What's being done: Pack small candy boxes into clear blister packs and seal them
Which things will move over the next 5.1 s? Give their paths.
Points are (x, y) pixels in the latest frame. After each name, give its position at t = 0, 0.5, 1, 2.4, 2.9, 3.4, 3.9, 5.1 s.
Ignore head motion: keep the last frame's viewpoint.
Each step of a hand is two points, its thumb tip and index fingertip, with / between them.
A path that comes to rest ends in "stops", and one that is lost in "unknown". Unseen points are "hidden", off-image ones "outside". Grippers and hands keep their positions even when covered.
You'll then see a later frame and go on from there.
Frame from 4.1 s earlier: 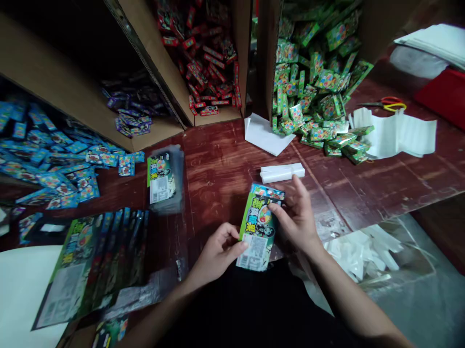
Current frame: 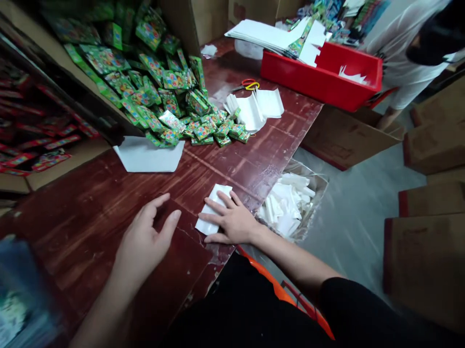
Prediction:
clear pack with green printed card: outside outside outside (91, 281) (121, 272) (150, 267) (152, 263) (152, 263)
left hand: (174, 216)/(165, 198) (134, 235)/(132, 223) (6, 301)/outside (86, 281)/(101, 267) (84, 278)/(107, 265) (106, 295)/(113, 284) outside outside
right hand: (214, 238)/(208, 211) (271, 185)/(274, 178) unknown

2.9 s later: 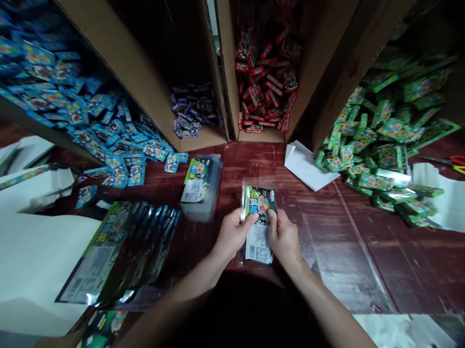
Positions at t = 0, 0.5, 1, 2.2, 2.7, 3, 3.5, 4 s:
clear pack with green printed card: (259, 224) (264, 235) stops
left hand: (258, 214)/(258, 213) (258, 234)/(253, 227) (160, 183)/(179, 161) (209, 174)/(213, 152) (150, 165)/(157, 146) (141, 159)/(162, 147) (157, 148)/(169, 144) unknown
right hand: (270, 213)/(267, 221) (272, 216)/(269, 223) (206, 164)/(206, 148) (257, 177)/(249, 158) unknown

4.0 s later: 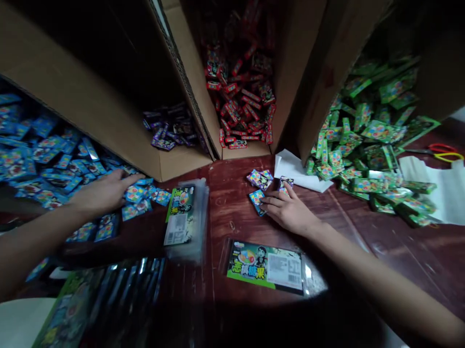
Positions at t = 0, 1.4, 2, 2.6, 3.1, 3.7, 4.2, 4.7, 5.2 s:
blue candy box: (257, 201) (266, 215) (271, 211) (274, 230) stops
purple candy box: hidden (311, 223) (287, 211) (296, 218) stops
blue candy box: hidden hidden hidden hidden hidden (256, 228) (284, 261) (292, 264) (282, 243)
purple candy box: hidden (284, 189) (284, 189) (284, 189) (284, 189) (297, 217) (312, 251) (312, 259) (297, 238)
right hand: (269, 213)/(260, 209) (312, 211)/(302, 204) (282, 231)/(279, 194) (276, 195)/(271, 179) (272, 240)/(261, 221) (278, 184)/(271, 176) (331, 265)/(332, 262) (315, 278)/(301, 236) (295, 258)/(293, 224)

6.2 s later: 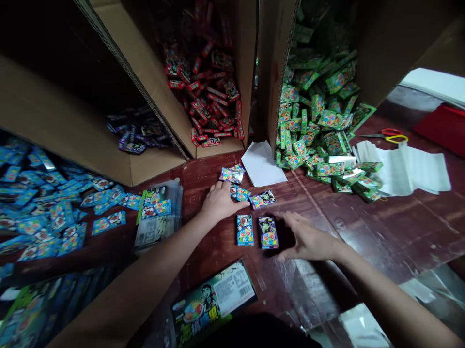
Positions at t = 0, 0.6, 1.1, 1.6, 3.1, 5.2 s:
blue candy box: (240, 193) (239, 207) (231, 201) stops
purple candy box: (262, 199) (251, 203) (247, 198) stops
blue candy box: (157, 208) (157, 208) (162, 202) (168, 196) (208, 166) (229, 180)
purple candy box: hidden hidden hidden hidden (232, 166) (241, 176)
left hand: (246, 201)/(232, 185) (249, 254)/(242, 198) (186, 212)/(183, 179) (169, 206)/(174, 186) (215, 171)/(213, 167) (102, 185)/(103, 181)
right hand: (280, 252)/(273, 213) (257, 244)/(254, 199) (236, 192)/(235, 170) (219, 176)/(221, 165) (240, 175)/(222, 160) (225, 149)/(223, 147)

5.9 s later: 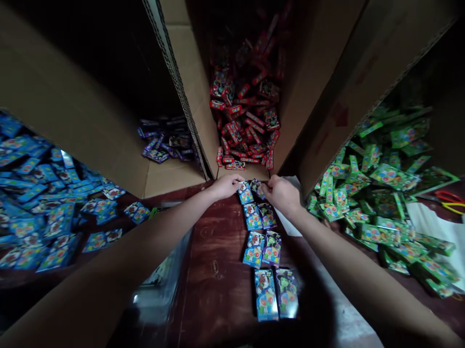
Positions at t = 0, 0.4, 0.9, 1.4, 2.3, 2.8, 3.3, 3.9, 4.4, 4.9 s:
blue candy box: (266, 294) (266, 294) (266, 294) (266, 294) (266, 294) (266, 294) (266, 294) (269, 291) (296, 329) (299, 347)
purple candy box: (287, 293) (287, 293) (287, 293) (287, 293) (287, 293) (287, 293) (287, 293) (292, 291) (321, 342) outside
bunch of red candy boxes: hidden hidden hidden hidden (230, 150) (241, 138) (341, 243) (348, 259) stops
left hand: (243, 185)/(246, 182) (244, 189)/(248, 184) (239, 167)/(252, 153) (237, 166)/(250, 143) (239, 163)/(246, 151) (248, 148)/(243, 127) (366, 249)/(351, 236) outside outside/(259, 338) outside/(279, 324)
right hand: (266, 185)/(268, 185) (265, 189)/(254, 182) (298, 218)/(288, 203) (329, 204)/(352, 182) (342, 203)/(362, 178) (404, 272)/(438, 253) (359, 287)/(366, 247) outside/(301, 275) outside/(305, 331) outside

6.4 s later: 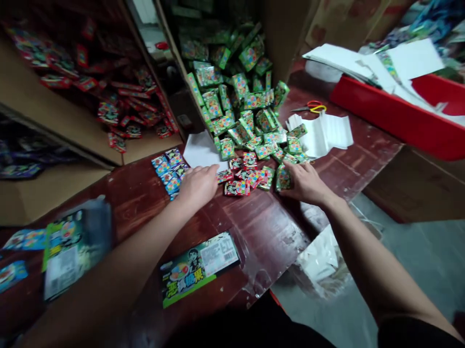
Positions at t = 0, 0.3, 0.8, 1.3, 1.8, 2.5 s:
red candy box: (224, 176) (223, 178) (257, 226) (261, 227) (257, 229) (240, 248)
green candy box: (283, 178) (290, 202) (296, 214) (275, 221) (273, 230) (257, 244)
left hand: (217, 178)/(219, 167) (221, 187)/(219, 170) (271, 243)/(252, 200) (267, 243)/(263, 201) (225, 278)/(224, 235) (225, 278)/(225, 235)
right hand: (282, 193)/(283, 161) (290, 217)/(290, 183) (301, 235)/(307, 212) (276, 245)/(280, 218) (265, 246)/(253, 218) (264, 275)/(246, 228)

